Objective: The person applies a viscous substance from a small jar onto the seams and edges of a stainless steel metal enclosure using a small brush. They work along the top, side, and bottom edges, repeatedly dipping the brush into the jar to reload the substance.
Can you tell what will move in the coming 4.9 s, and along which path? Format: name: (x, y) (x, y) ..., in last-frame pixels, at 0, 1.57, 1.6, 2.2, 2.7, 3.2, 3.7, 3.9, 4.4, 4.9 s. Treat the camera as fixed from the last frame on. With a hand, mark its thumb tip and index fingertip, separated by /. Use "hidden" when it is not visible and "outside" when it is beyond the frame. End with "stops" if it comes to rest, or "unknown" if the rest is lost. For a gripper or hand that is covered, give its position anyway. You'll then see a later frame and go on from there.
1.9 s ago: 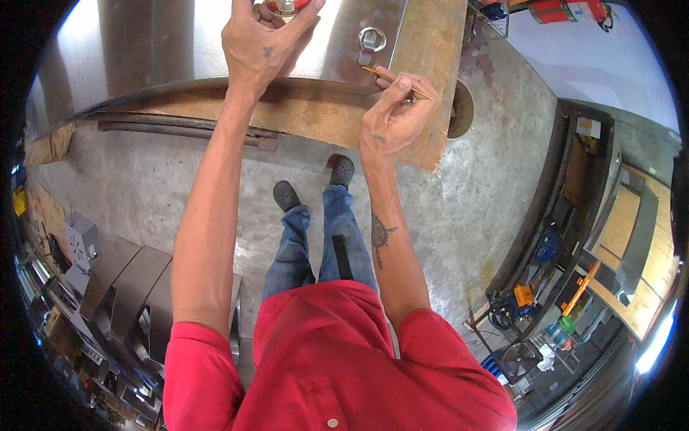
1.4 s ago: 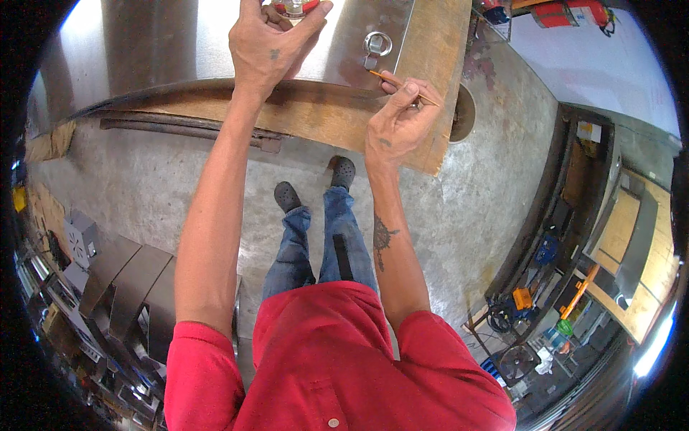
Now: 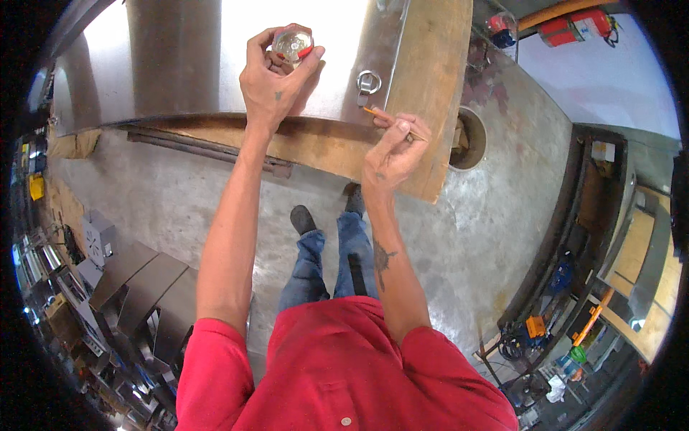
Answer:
thin orange-handled brush: (392, 123) (329, 42) (327, 42) (414, 74) (403, 84) stops
right hand: (396, 121)/(399, 117) (323, 43)/(331, 38) (320, 42)/(328, 36) (420, 68)/(420, 68) (408, 79)/(408, 80) stops

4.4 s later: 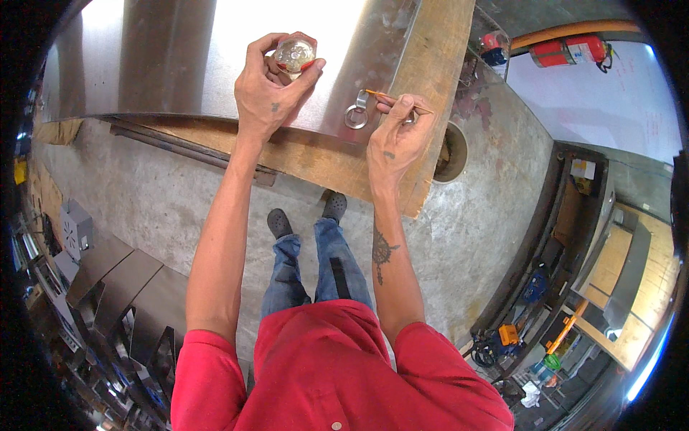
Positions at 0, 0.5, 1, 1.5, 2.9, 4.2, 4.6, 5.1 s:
small glass jar with red label: (295, 55) (295, 55) (296, 54) (295, 55) (95, 229) (57, 154) stops
thin orange-handled brush: (398, 101) (398, 101) (399, 101) (401, 103) (74, 222) (56, 103) stops
left hand: (323, 66)/(284, 37) (323, 67)/(284, 37) (323, 66)/(284, 36) (322, 66)/(283, 36) (109, 229)/(80, 220) (59, 146)/(55, 152) stops
right hand: (402, 98)/(401, 97) (401, 96)/(401, 96) (403, 99)/(402, 97) (405, 100)/(402, 98) (74, 224)/(74, 218) (58, 103)/(54, 101) (60, 105)/(54, 102) (62, 103)/(59, 100)

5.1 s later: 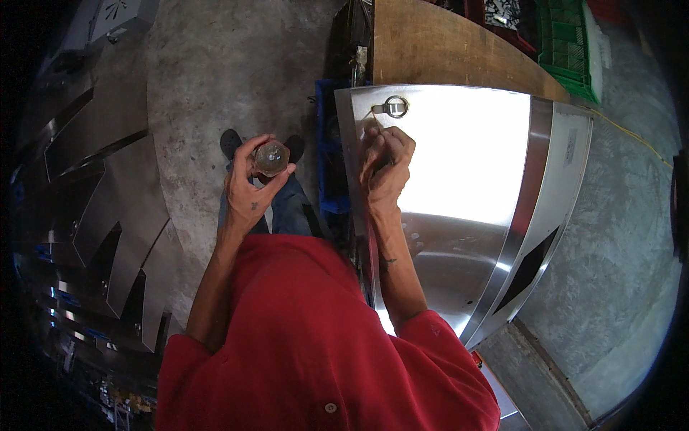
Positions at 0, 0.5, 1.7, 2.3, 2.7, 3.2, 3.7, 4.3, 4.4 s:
small glass jar with red label: (270, 158) (273, 161) (276, 161) (277, 160) (278, 160) (280, 160) (282, 161) (302, 153) (306, 154)
thin orange-handled brush: (380, 126) (381, 126) (380, 125) (380, 125) (382, 126) (424, 112) (434, 109) (345, 168) (338, 163)
steel hanging ring: (395, 107) (395, 107) (395, 107) (395, 107) (395, 107) (394, 104) (391, 105) (376, 110) (376, 110)
left hand: (289, 168)/(265, 134) (291, 172)/(268, 139) (293, 173)/(271, 139) (296, 171)/(271, 137) (298, 172)/(274, 135) (300, 173)/(275, 136) (301, 174)/(278, 137) (314, 166)/(297, 124) (314, 165)/(301, 124)
right hand: (374, 137)/(384, 130) (371, 138)/(380, 128) (370, 134)/(380, 129) (372, 135)/(376, 129) (377, 138)/(389, 130) (418, 121)/(433, 117) (427, 115)/(439, 109) (351, 171)/(357, 164) (333, 171)/(341, 160)

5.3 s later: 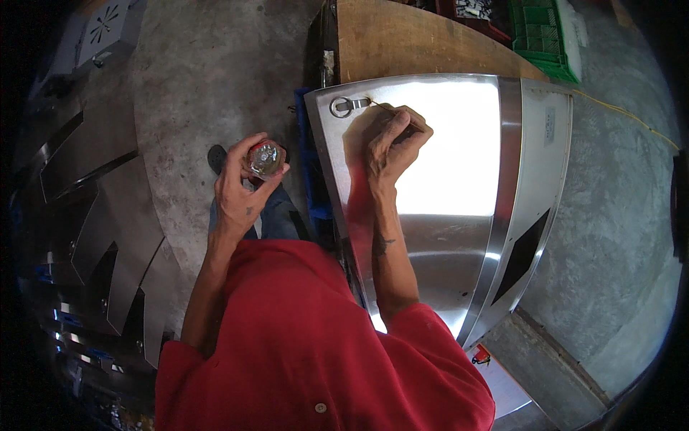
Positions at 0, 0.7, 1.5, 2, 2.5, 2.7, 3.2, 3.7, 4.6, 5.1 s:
small glass jar with red label: (264, 159) (265, 160) (267, 160) (267, 161) (268, 160) (269, 160) (270, 161) (273, 160) (312, 160) (355, 127)
thin orange-handled brush: (394, 113) (393, 113) (394, 113) (395, 114) (394, 114) (394, 114) (395, 115) (394, 114) (351, 166) (410, 155)
left hand: (284, 170)/(260, 136) (284, 171)/(261, 136) (281, 173)/(259, 137) (282, 171)/(260, 137) (284, 171)/(263, 137) (286, 172)/(264, 138) (287, 172)/(266, 138) (289, 171)/(267, 137) (316, 170)/(309, 125) (359, 145)/(350, 93)
right hand: (397, 114)/(399, 114) (395, 112)/(398, 113) (395, 113)/(398, 114) (396, 114)/(399, 115) (394, 114)/(397, 115) (393, 114)/(397, 114) (395, 115)/(398, 115) (393, 115)/(398, 116) (351, 169)/(358, 162) (414, 155)/(414, 154)

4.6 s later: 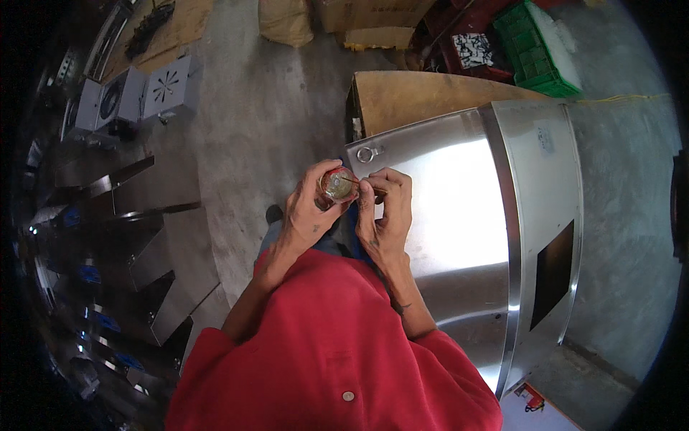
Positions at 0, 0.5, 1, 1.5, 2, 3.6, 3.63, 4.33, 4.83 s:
small glass jar with red label: (338, 186) (365, 160) (343, 88) (384, 103) (389, 120) stops
thin orange-handled brush: (362, 183) (400, 169) (412, 112) (483, 132) (526, 153) (502, 122) (503, 122) (505, 121) (510, 127)
left hand: (343, 196)/(334, 160) (370, 173)/(359, 136) (354, 104)/(348, 69) (395, 122)/(390, 87) (401, 140)/(396, 103) stops
right hand: (362, 186)/(366, 180) (402, 168)/(403, 168) (412, 93)/(404, 99) (489, 118)/(476, 123) (538, 158)/(529, 159) (511, 119)/(505, 125) (511, 119)/(505, 125) (516, 120)/(509, 124) (521, 126)/(514, 132)

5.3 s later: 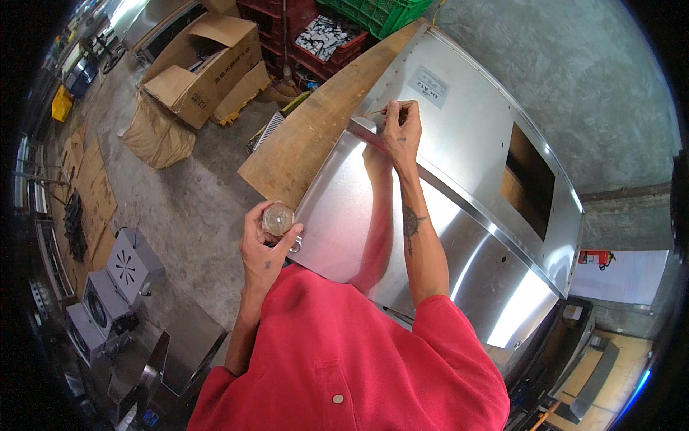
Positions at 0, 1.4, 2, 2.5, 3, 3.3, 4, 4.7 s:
small glass jar with red label: (277, 221) (281, 219) (305, 208) (306, 206) (339, 188) stops
thin orange-handled brush: (383, 110) (387, 110) (327, 199) (372, 162) (389, 112) (382, 114) stops
left hand: (297, 226)/(270, 200) (301, 226)/(275, 199) (320, 221)/(298, 188) (322, 214)/(301, 184) (351, 200)/(338, 170) stops
right hand: (393, 100)/(391, 109) (401, 102)/(398, 110) (329, 197)/(329, 194) (378, 158)/(379, 158) (397, 103)/(395, 109) (391, 105)/(389, 113) stops

